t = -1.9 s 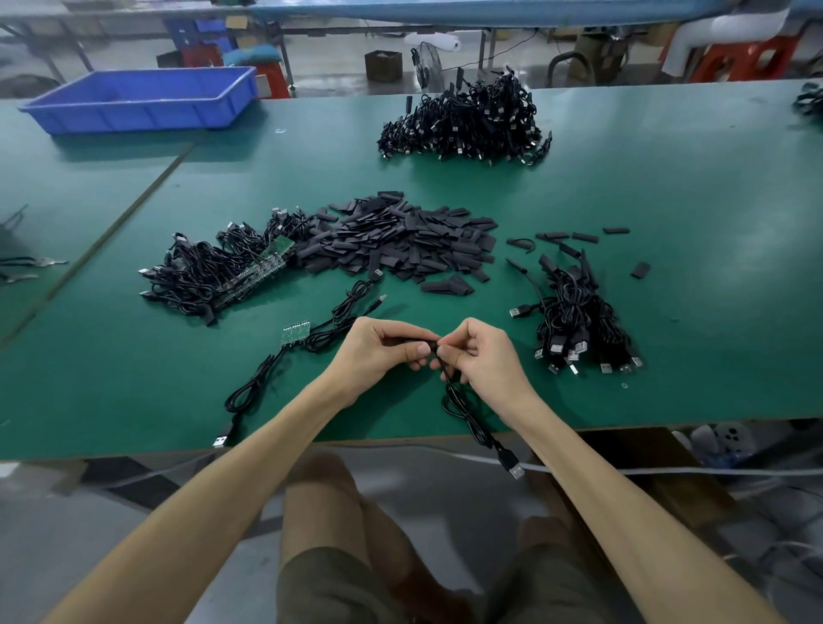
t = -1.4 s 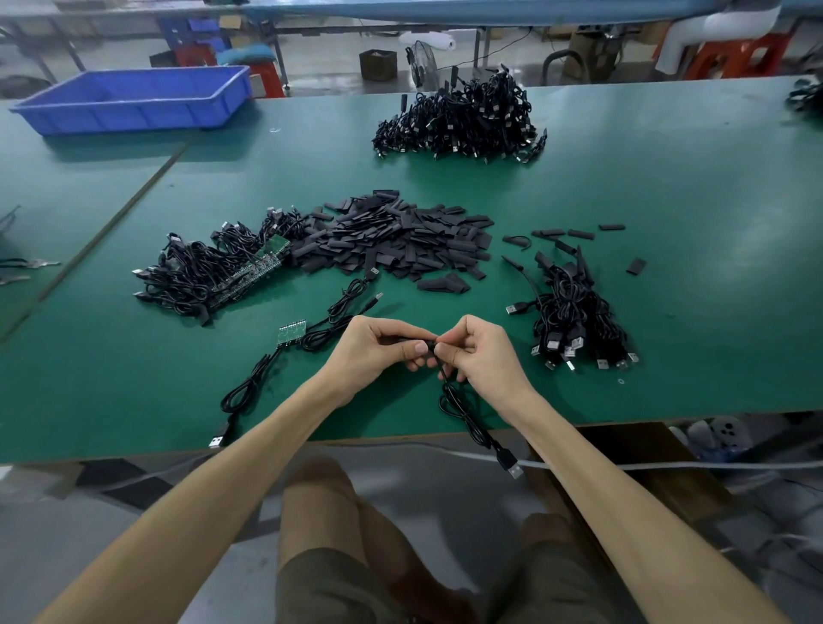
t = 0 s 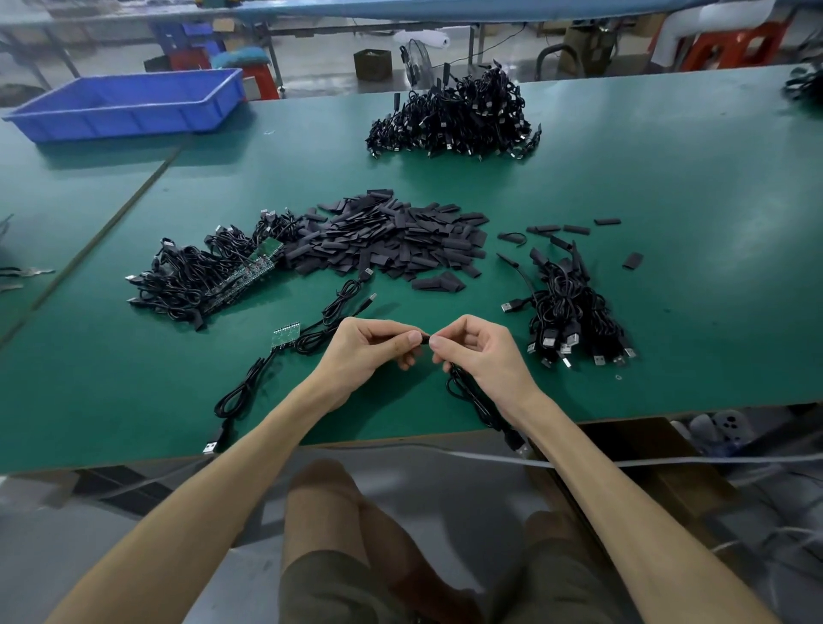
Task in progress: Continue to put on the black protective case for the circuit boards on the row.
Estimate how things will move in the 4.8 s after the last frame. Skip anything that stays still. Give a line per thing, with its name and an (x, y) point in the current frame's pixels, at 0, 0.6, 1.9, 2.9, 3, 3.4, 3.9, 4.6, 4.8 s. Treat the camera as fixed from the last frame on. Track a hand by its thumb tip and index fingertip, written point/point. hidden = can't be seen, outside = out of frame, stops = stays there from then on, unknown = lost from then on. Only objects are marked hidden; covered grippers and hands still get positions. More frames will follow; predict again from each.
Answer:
bundled black USB cable: (475, 396) (477, 398) (477, 392) (512, 315) (553, 305) (586, 311) stops
black protective sleeve: (411, 338) (411, 339) (411, 334) (485, 250) (548, 239) (624, 239) stops
green circuit board row with cables: (285, 335) (285, 335) (285, 335) (285, 335) (285, 335) (285, 335) (320, 334) (386, 334) (420, 344)
bundled black USB cable: (341, 299) (341, 299) (341, 299) (341, 299) (341, 299) (341, 299) (341, 299) (402, 308) (431, 307)
left hand: (415, 338)/(423, 336) (417, 342)/(425, 335) (401, 329)/(420, 330) (506, 283)/(501, 294) (549, 266)/(537, 276) (538, 271)/(540, 262) (319, 319)/(298, 304) (398, 333)/(391, 317) (428, 338)/(427, 326)
right hand: (431, 342)/(436, 345) (427, 345)/(436, 350) (433, 340)/(438, 342) (497, 298)/(477, 311) (495, 300)/(474, 314) (478, 307)/(471, 322) (472, 313)/(461, 318) (433, 333)/(436, 327) (438, 342)/(438, 332)

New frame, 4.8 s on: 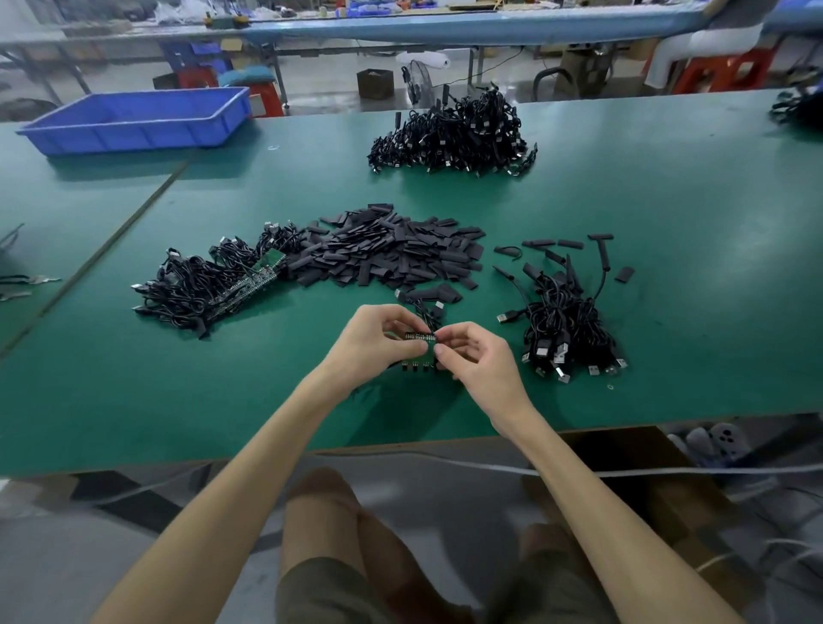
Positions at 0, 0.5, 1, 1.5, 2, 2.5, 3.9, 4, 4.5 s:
green circuit board row with cables: (417, 350) (418, 354) (424, 355) (349, 324) (293, 329) stops
bundled black USB cable: (428, 316) (430, 320) (431, 324) (439, 315) (434, 338) (443, 356) (435, 361) (436, 363) (440, 385)
left hand: (426, 346)/(424, 334) (425, 352)/(422, 341) (423, 355)/(424, 350) (348, 327)/(346, 321) (406, 344)/(411, 308) (382, 304)/(405, 271) (414, 329)/(416, 316) (408, 331)/(412, 318) (409, 336)/(414, 328)
right hand: (435, 350)/(435, 340) (425, 357)/(433, 353) (426, 357)/(440, 358) (459, 329)/(461, 327) (486, 319)/(477, 320) (485, 322)/(467, 326) (458, 325)/(437, 314) (457, 327)/(439, 310) (452, 329)/(456, 347)

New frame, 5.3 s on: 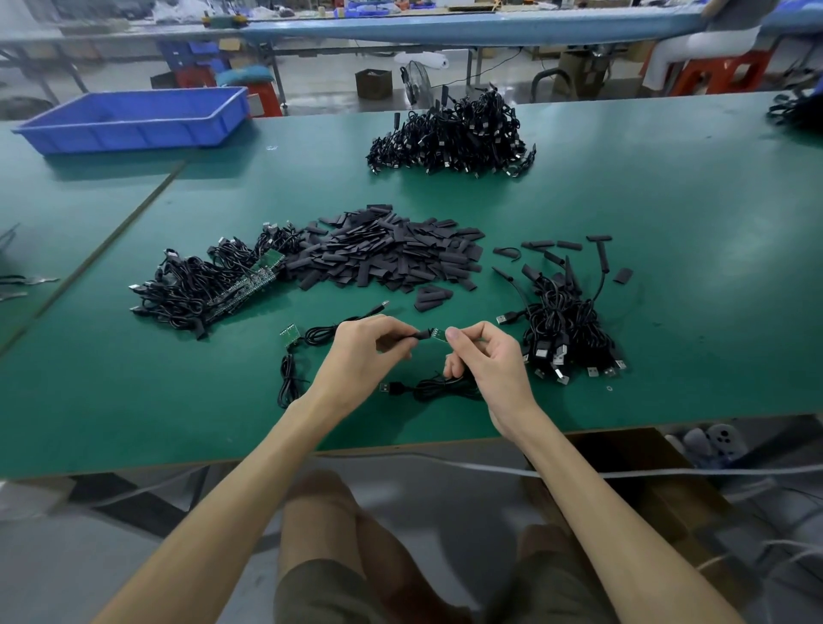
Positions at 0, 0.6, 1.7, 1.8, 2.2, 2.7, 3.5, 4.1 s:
bundled black USB cable: (438, 387) (439, 389) (433, 387) (432, 389) (434, 391) (433, 393) (448, 406) (445, 405)
left hand: (411, 343)/(417, 334) (416, 348)/(421, 333) (416, 344)/(421, 337) (420, 349)/(424, 339) (422, 353)/(428, 344) (421, 351)/(420, 344) (410, 336)/(412, 357) (419, 354)/(423, 337)
right hand: (451, 332)/(455, 349) (445, 335)/(453, 352) (439, 338)/(439, 345) (437, 340)/(441, 348) (441, 344)/(442, 351) (438, 346)/(438, 354) (427, 354)/(428, 347) (435, 350)/(437, 344)

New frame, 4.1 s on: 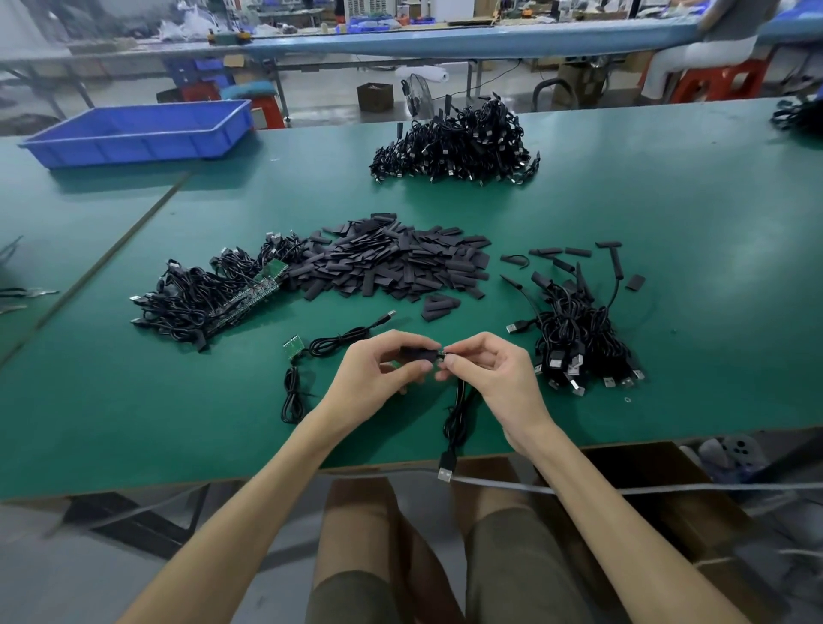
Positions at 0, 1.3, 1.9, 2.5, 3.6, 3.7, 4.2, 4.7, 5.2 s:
bundled black USB cable: (457, 419) (452, 417) (449, 421) (449, 423) (461, 436) (454, 435) (449, 435) (438, 422) (455, 413)
right hand: (445, 361)/(448, 355) (443, 357)/(442, 348) (443, 367)/(438, 351) (442, 371)/(436, 354) (437, 370)/(440, 364) (436, 372)/(441, 367) (433, 375)/(441, 372) (440, 359)/(439, 356) (434, 374)/(440, 362)

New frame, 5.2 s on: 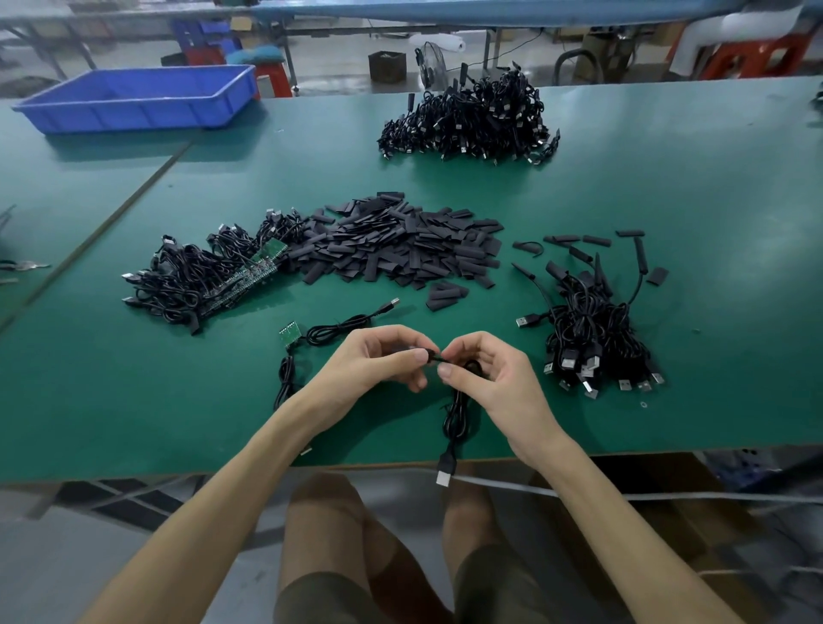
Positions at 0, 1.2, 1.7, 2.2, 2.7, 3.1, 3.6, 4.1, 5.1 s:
bundled black USB cable: (458, 414) (467, 406) (467, 412) (468, 414) (469, 415) (476, 411) (484, 409) (485, 402) (490, 409)
left hand: (426, 353)/(434, 353) (430, 353)/(435, 360) (426, 357)/(428, 367) (429, 357)/(423, 370) (429, 356)/(415, 369) (428, 361)/(423, 368) (431, 367)/(427, 369) stops

